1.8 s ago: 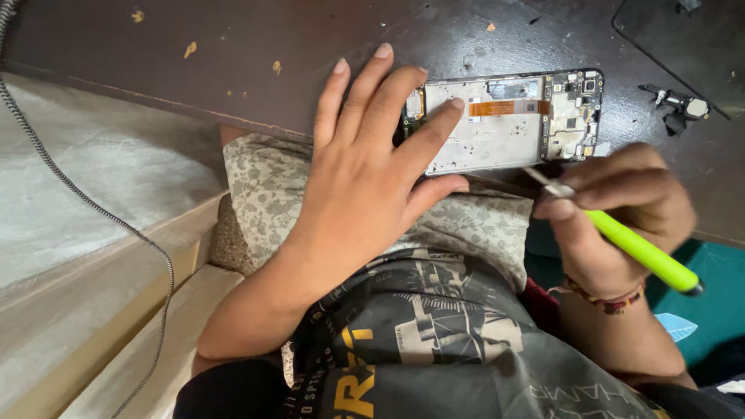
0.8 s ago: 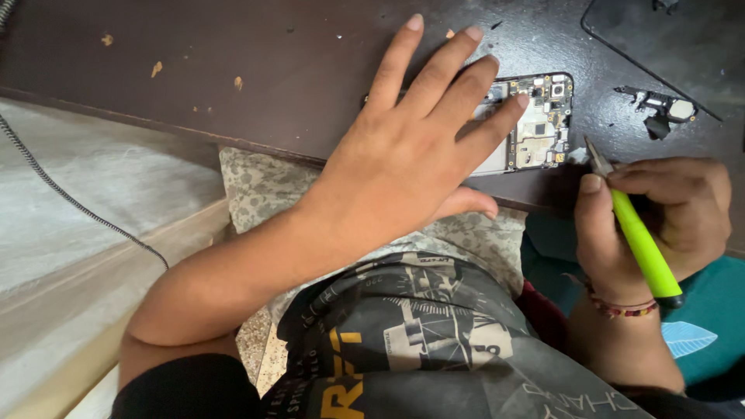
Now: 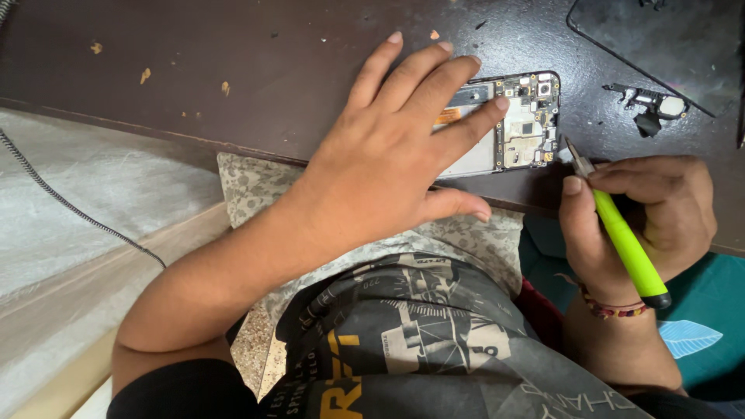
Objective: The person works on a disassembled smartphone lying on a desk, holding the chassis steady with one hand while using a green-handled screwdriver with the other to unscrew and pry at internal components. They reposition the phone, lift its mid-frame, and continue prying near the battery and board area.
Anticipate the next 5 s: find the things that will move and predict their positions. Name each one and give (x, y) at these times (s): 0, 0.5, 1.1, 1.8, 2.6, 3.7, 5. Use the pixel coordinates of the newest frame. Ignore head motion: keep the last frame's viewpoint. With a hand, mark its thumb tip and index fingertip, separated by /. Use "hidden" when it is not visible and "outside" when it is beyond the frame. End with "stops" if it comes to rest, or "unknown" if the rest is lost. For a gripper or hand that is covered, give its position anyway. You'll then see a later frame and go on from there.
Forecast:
green-handled screwdriver: (618, 230) (615, 230) (611, 231) (630, 236) (737, 239) (595, 83) (581, 65)
left hand: (485, 221)/(497, 105) (476, 212)/(493, 99) (475, 220)/(473, 117) (482, 214)/(494, 103) (481, 199)/(504, 134) stops
right hand: (576, 184)/(603, 195) (573, 181)/(599, 189) (567, 179)/(592, 189) (585, 192)/(613, 196) (725, 192)/(685, 210) (598, 111)/(614, 91) (551, 114)/(542, 95)

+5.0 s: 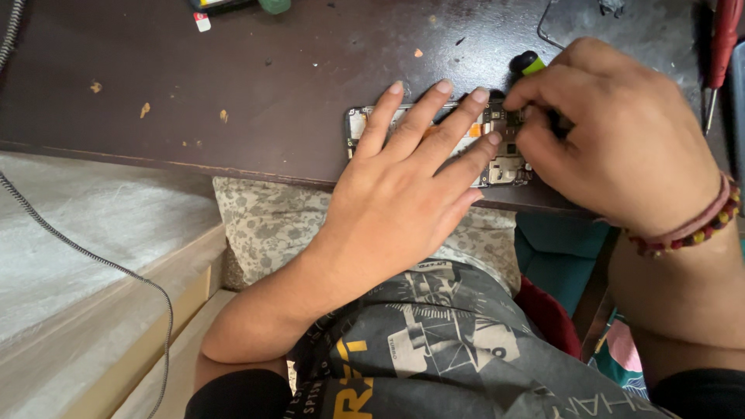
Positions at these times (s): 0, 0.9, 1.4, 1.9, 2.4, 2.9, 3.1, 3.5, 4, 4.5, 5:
left hand: (476, 196)/(492, 140) (477, 194)/(493, 137) (476, 194)/(489, 141) (476, 194)/(492, 137) (475, 195)/(491, 139) (475, 192)/(490, 101) (478, 194)/(488, 92) (467, 197)/(479, 99) (463, 201)/(480, 112) (470, 198)/(473, 101) (471, 197)/(473, 104)
right hand: (532, 116)/(522, 99) (530, 113)/(524, 95) (523, 105)/(527, 92) (543, 114)/(536, 87) (520, 122)/(517, 97) (519, 121)/(530, 113) (517, 122)/(530, 118) (462, 165)/(467, 151) (563, 136)/(572, 120) (553, 141)/(563, 121) (530, 144)/(529, 121)

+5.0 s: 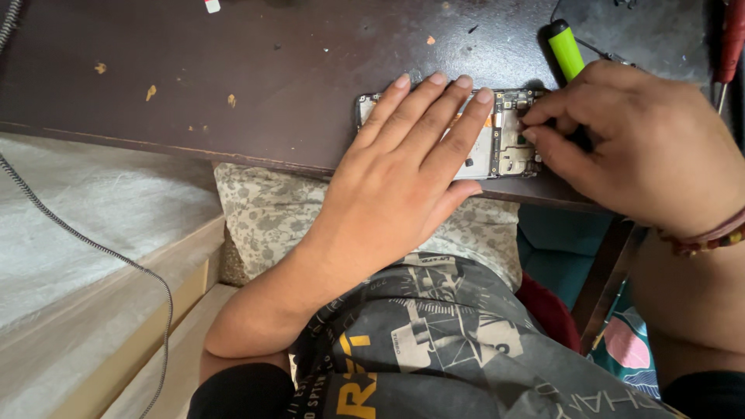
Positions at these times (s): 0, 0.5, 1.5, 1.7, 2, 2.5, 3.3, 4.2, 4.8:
left hand: (478, 190)/(484, 95) (479, 191)/(487, 93) (477, 191)/(487, 93) (476, 191)/(484, 93) (478, 189)/(488, 92) (475, 192)/(487, 88) (475, 192)/(476, 122) stops
right hand: (538, 138)/(537, 115) (541, 134)/(541, 113) (562, 129)/(562, 98) (550, 133)/(550, 102) (550, 129)/(548, 110) (508, 150)/(504, 131) (560, 115)/(565, 85) (562, 118)/(551, 89) (554, 102)/(554, 82)

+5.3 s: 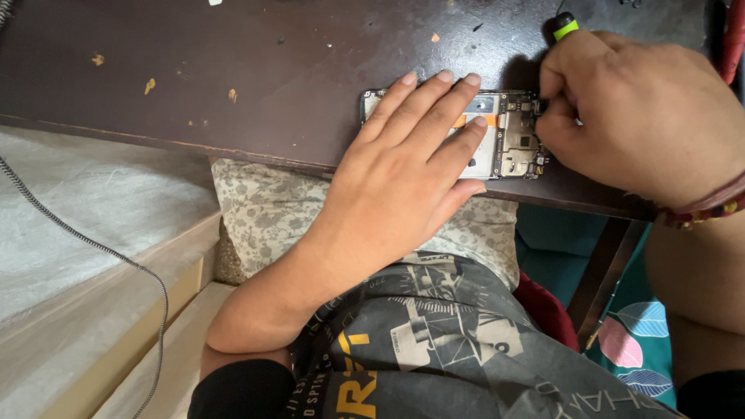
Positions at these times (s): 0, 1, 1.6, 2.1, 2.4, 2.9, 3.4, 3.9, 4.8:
green-handled screwdriver: (567, 29) (573, 85) (676, 142) (622, 200) (612, 207) (607, 209) (609, 205) (606, 208) (603, 204)
left hand: (478, 191)/(482, 121) (473, 191)/(477, 124) (474, 196)/(479, 125) (496, 205)/(512, 133) (493, 206)/(511, 135) (496, 207)/(514, 135) (495, 198)/(513, 133) (489, 193)/(511, 134) (485, 180)/(506, 130)
right hand: (557, 100)/(565, 82) (580, 111)/(600, 66) (680, 144)/(682, 134) (574, 179)/(603, 173) (561, 183)/(595, 178) (555, 182)/(589, 179) (559, 181)/(593, 180) (557, 179)/(588, 177) (553, 172)/(582, 173)

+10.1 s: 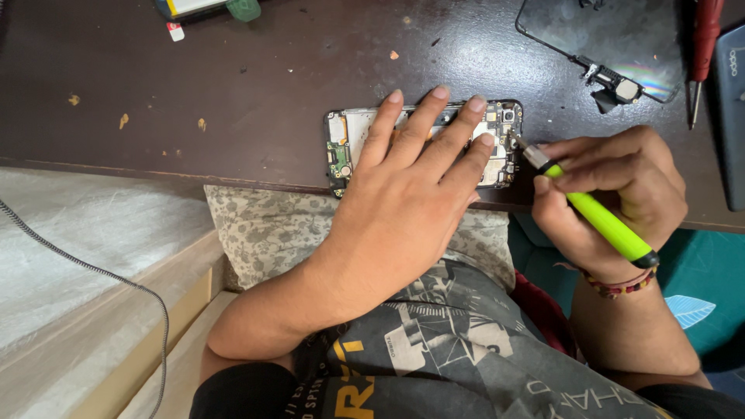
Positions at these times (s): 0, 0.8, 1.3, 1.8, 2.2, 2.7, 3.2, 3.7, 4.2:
green-handled screwdriver: (588, 205) (588, 206) (583, 206) (580, 203) (615, 207) (634, 211) (621, 197) (607, 195) (602, 195)
left hand: (471, 194)/(483, 137) (472, 194)/(485, 137) (470, 195)/(482, 138) (470, 193)/(483, 137) (470, 194)/(482, 140) (468, 192)/(484, 125) (487, 194)/(503, 100) (492, 193)/(508, 102) (503, 197)/(495, 128)
right hand: (537, 176)/(568, 179) (540, 177)/(569, 179) (535, 175)/(565, 178) (531, 176)/(559, 176) (574, 173)/(613, 171) (594, 178)/(628, 165) (596, 148)/(594, 140) (581, 151)/(577, 143) (577, 153)/(573, 146)

